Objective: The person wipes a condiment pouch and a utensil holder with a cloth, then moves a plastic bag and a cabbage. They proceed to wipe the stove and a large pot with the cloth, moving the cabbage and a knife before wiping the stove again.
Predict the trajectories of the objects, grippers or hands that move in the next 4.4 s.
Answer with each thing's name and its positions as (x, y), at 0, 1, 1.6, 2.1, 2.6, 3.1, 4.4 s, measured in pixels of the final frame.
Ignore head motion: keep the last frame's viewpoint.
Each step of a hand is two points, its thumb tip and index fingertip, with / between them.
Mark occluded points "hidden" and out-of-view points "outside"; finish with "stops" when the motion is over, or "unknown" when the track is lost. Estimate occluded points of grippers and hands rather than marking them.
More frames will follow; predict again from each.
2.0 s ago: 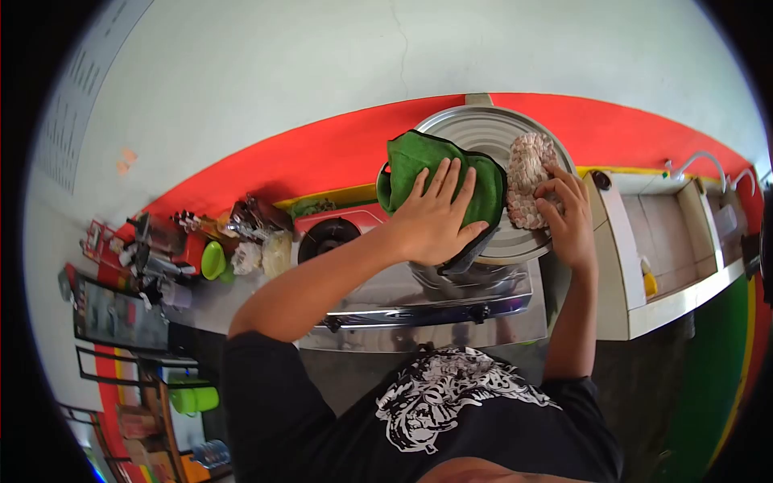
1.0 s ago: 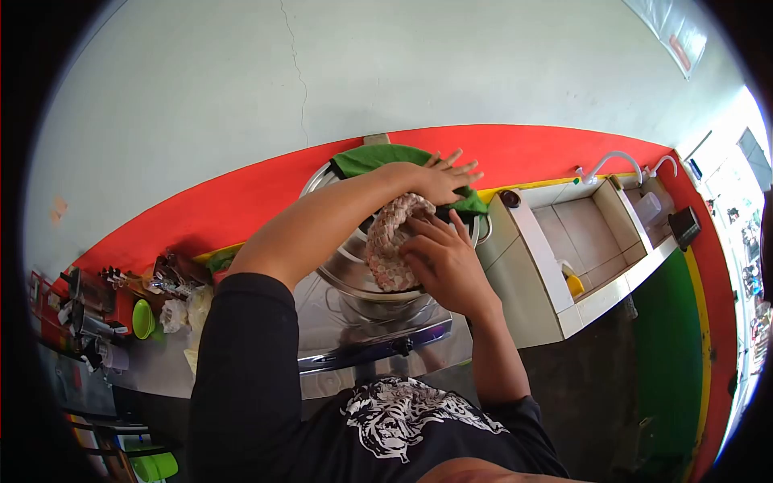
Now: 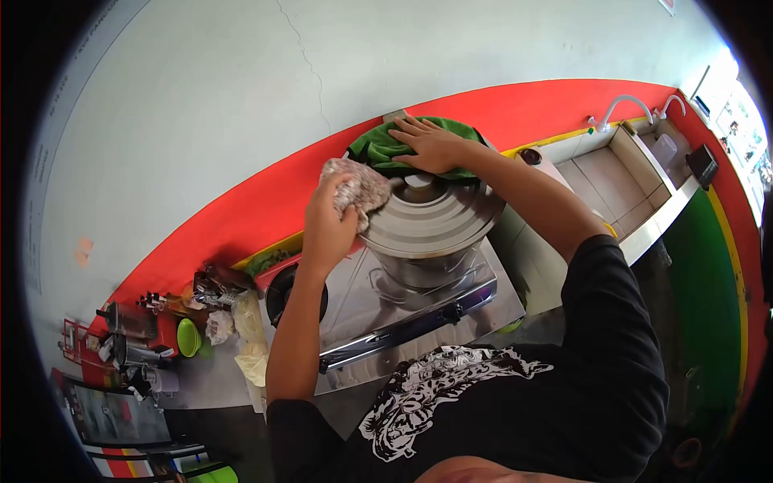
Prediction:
green and grey cloth: (413, 147) (439, 168) (461, 177) (396, 175) (482, 208) (536, 218) (501, 290)
pink and white knitted pot holder: (356, 188) (356, 171) (360, 172) (343, 168) (387, 166) (431, 172) (444, 184)
left hand: (357, 203)/(356, 175) (347, 185)/(353, 167) (348, 184)/(359, 167) (329, 181)/(323, 161) (360, 160)/(359, 142) (476, 212)/(482, 189) (482, 288)/(488, 268)
right hand: (397, 159)/(393, 128) (412, 180)/(411, 164) (455, 167)/(449, 151) (378, 207)/(369, 181) (495, 225)/(476, 214) (556, 213)/(547, 192) (494, 280)/(490, 261)

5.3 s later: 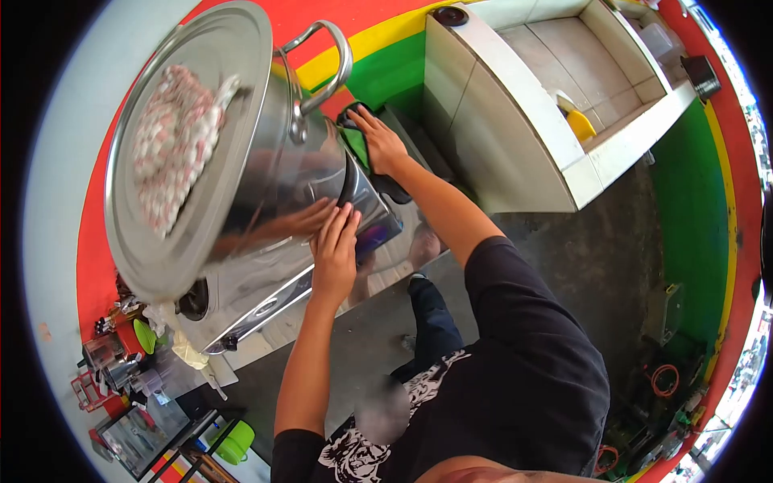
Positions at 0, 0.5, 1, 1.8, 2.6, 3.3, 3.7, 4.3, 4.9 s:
green and grey cloth: (366, 151) (423, 258) (408, 231) (358, 129) (417, 257) (369, 282) (321, 311) (377, 291) (362, 281)
left hand: (354, 238)/(358, 210) (365, 316)/(364, 294) (382, 270)/(391, 249) (373, 225)/(378, 204) (343, 304)/(347, 295) (263, 358)/(258, 352) (255, 367)/(249, 357) (268, 365)/(260, 352) (275, 359)/(255, 346)
right hand: (363, 145)/(343, 123) (421, 251)/(412, 221) (414, 197)/(416, 181) (338, 113)/(340, 85) (400, 256)/(423, 233) (363, 282)/(369, 259) (296, 305)/(309, 284) (359, 293)/(360, 274) (367, 276)/(394, 270)

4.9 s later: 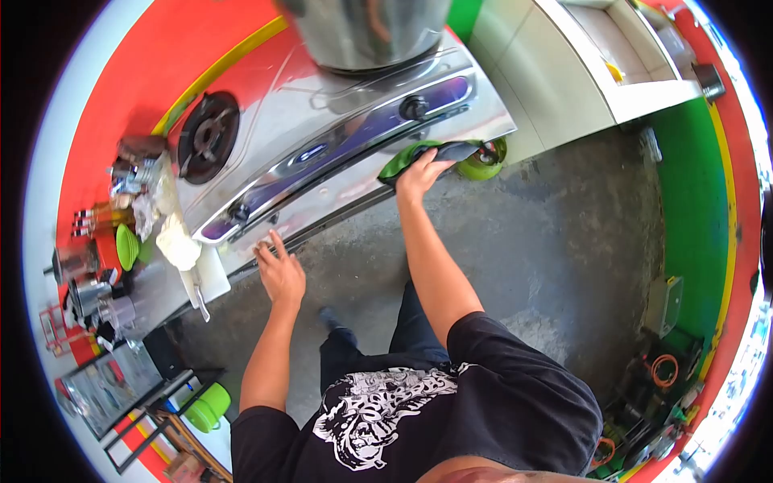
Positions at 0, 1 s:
green and grey cloth: (420, 157) (249, 251)
left hand: (290, 253)/(270, 229) (202, 304)/(203, 296)
right hand: (432, 145)/(453, 154) (232, 265)/(234, 246)

